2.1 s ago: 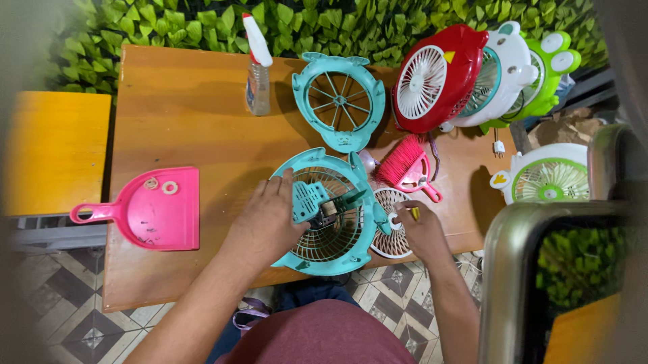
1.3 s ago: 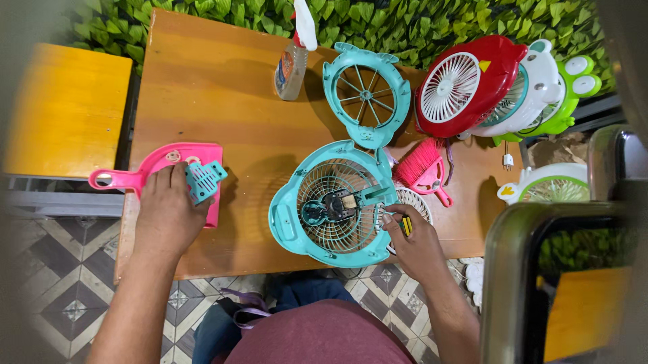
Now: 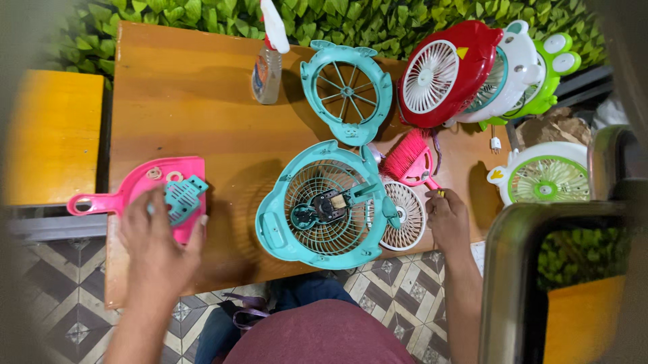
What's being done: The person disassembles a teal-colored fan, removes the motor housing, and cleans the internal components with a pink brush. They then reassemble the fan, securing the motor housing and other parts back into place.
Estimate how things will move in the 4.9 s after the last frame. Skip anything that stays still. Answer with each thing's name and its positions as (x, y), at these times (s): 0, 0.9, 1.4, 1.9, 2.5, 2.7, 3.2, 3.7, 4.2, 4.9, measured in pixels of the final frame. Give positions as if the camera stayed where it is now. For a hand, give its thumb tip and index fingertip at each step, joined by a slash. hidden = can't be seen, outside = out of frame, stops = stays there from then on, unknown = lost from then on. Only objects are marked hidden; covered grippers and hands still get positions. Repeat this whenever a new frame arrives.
pink hand brush: (412, 162) (412, 162) (409, 163) (411, 168) (439, 165) (442, 168) (357, 185) (344, 187) (326, 205) (315, 203)
yellow and black screwdriver: (439, 193) (401, 189) (383, 187) (383, 187) (383, 187) (383, 187) hidden hidden hidden hidden
left hand: (204, 221)/(163, 186) (278, 210)/(261, 212) (299, 210)/(270, 184) (324, 232)/(313, 204) (313, 230)/(306, 207) (308, 223)/(283, 206) (289, 224)/(286, 229) (290, 214)/(282, 218) (281, 216)/(277, 212) (279, 217)/(275, 216)
right hand: (435, 198)/(426, 197) (374, 186)/(376, 182) (423, 183)/(436, 176) (428, 190)/(435, 182) (483, 157)/(477, 159) (496, 156)/(486, 160) (382, 182)/(377, 172) (356, 179)/(349, 173) (318, 192)/(327, 194) (317, 192)/(325, 196)

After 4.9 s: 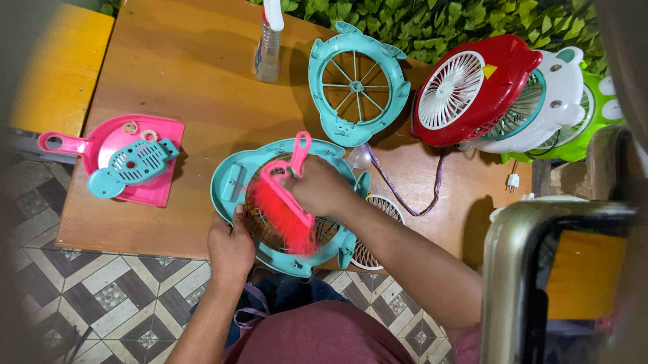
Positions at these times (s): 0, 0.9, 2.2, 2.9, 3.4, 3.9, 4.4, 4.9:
pink hand brush: (283, 199) (335, 202) (293, 164) (309, 176) (286, 220) (298, 227) (314, 178) (295, 172)
left hand: (238, 206)/(237, 203) (239, 213)/(239, 208) (264, 220)/(246, 224) (266, 230)/(258, 221) (272, 237)/(270, 232) (272, 234)/(267, 228) (280, 239)/(275, 234) (272, 238)/(265, 229)
right hand: (285, 189)/(295, 194) (337, 183)/(345, 189) (305, 180)/(308, 172) (322, 188)/(332, 188) (292, 221)/(309, 218) (287, 218)/(302, 215) (323, 191)/(339, 181) (318, 193)/(319, 184)

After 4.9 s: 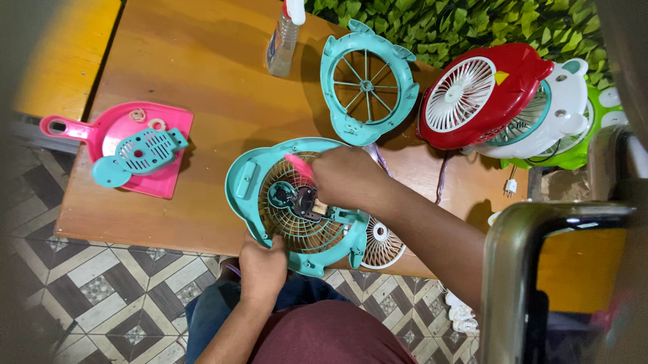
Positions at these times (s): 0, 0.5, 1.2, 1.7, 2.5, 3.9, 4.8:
pink hand brush: (306, 169) (316, 170) (291, 211) (313, 199) (278, 178) (328, 244) (371, 179)
left hand: (278, 235)/(271, 225) (279, 234)/(277, 241) (273, 228)/(275, 236) (271, 232)/(270, 238) (272, 232)/(275, 238) (258, 229)/(262, 237) (269, 220)/(270, 230)
right hand: (328, 191)/(329, 182) (339, 189)/(345, 185) (301, 219)/(315, 215) (315, 199)/(341, 200) (282, 188)/(290, 193) (337, 248)/(345, 238) (372, 166)/(394, 178)

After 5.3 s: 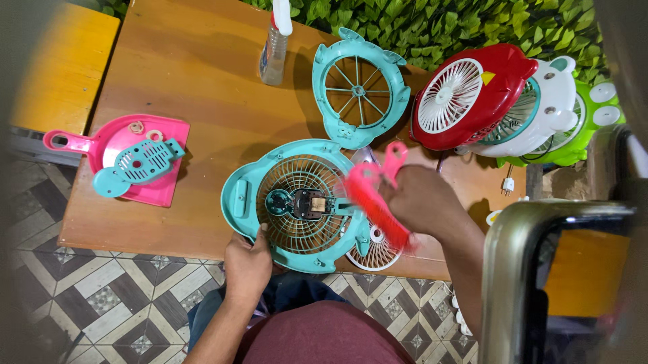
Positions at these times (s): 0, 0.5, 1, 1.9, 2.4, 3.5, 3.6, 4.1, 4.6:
teal fan rear housing with cage: (296, 205) (293, 204) (295, 204) (303, 207) (290, 193) (312, 176) (311, 170) (311, 177) (285, 168)
pink hand brush: (375, 200) (348, 223) (280, 211) (413, 195) (380, 194) (378, 222) (354, 245) (346, 240) (396, 209)
left hand: (265, 225)/(262, 234) (256, 224)/(261, 238) (223, 203)/(235, 221) (230, 245)/(236, 195) (258, 237)/(251, 214) (293, 183)/(264, 189) (287, 180)/(258, 189) (288, 184)/(256, 196) (253, 162)/(241, 181)
right hand: (377, 181)/(402, 198) (347, 209)/(357, 214) (283, 193)/(294, 201) (431, 181)/(422, 179) (402, 182)/(386, 181) (380, 235)/(378, 220) (373, 260)/(372, 257) (361, 263)/(364, 254) (407, 226)/(398, 220)

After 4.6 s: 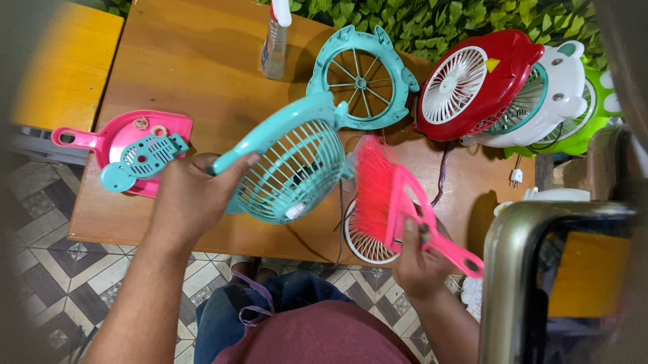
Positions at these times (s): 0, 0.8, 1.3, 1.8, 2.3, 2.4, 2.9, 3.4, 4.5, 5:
teal fan rear housing with cage: (285, 165) (274, 159) (273, 159) (272, 160) (274, 162) (271, 158) (287, 179) (303, 229) (283, 237) (281, 226)
pink hand brush: (398, 205) (349, 234) (302, 262) (283, 260) (371, 227) (369, 225) (449, 204) (441, 213) (445, 208) (445, 208)
small black fan motor: (314, 201) (314, 201) (314, 201) (314, 201) (314, 201) (314, 201) (314, 201) (314, 201) (222, 190) (234, 164)
left hand: (252, 159)/(241, 178) (234, 156)/(222, 183) (231, 155)/(218, 186) (230, 156)/(225, 175) (232, 159)/(225, 174) (232, 158)/(225, 174) (247, 192)/(225, 212) (282, 276)/(253, 274) (260, 302)/(265, 281) (257, 290)/(268, 263)
right hand: (409, 223)/(400, 217) (362, 250)/(357, 244) (318, 276)/(315, 256) (300, 273)/(295, 256) (383, 244)/(375, 231) (383, 234)/(377, 239) (471, 206)/(469, 206) (451, 228)/(442, 248) (232, 211)/(247, 185) (235, 187)/(254, 152)

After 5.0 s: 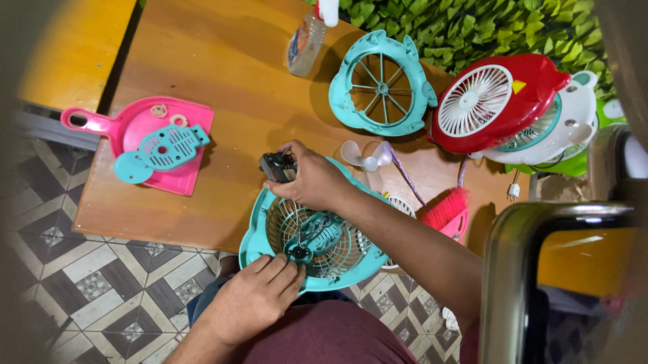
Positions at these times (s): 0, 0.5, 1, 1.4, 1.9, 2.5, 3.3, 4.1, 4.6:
teal fan rear housing with cage: (314, 231) (312, 208) (314, 206) (325, 207) stops
small black fan motor: (278, 167) (335, 177) (344, 198) (355, 202) (356, 207) (341, 196) (342, 203) stops
left hand: (289, 294)/(300, 267) (278, 275)/(290, 250) (274, 265)/(288, 231) (333, 236)/(320, 190) (342, 224)/(334, 195) (306, 189)/(310, 174) (288, 212)/(302, 184) (306, 221)/(305, 206) (305, 213)/(301, 205)
right hand: (267, 188)/(284, 152) (309, 188)/(336, 160) (338, 191)/(336, 186) (343, 205)/(346, 181) (355, 206)/(342, 187) (337, 202)/(336, 186) (335, 208)/(338, 197) (345, 206)/(343, 192) (343, 206)/(344, 188)

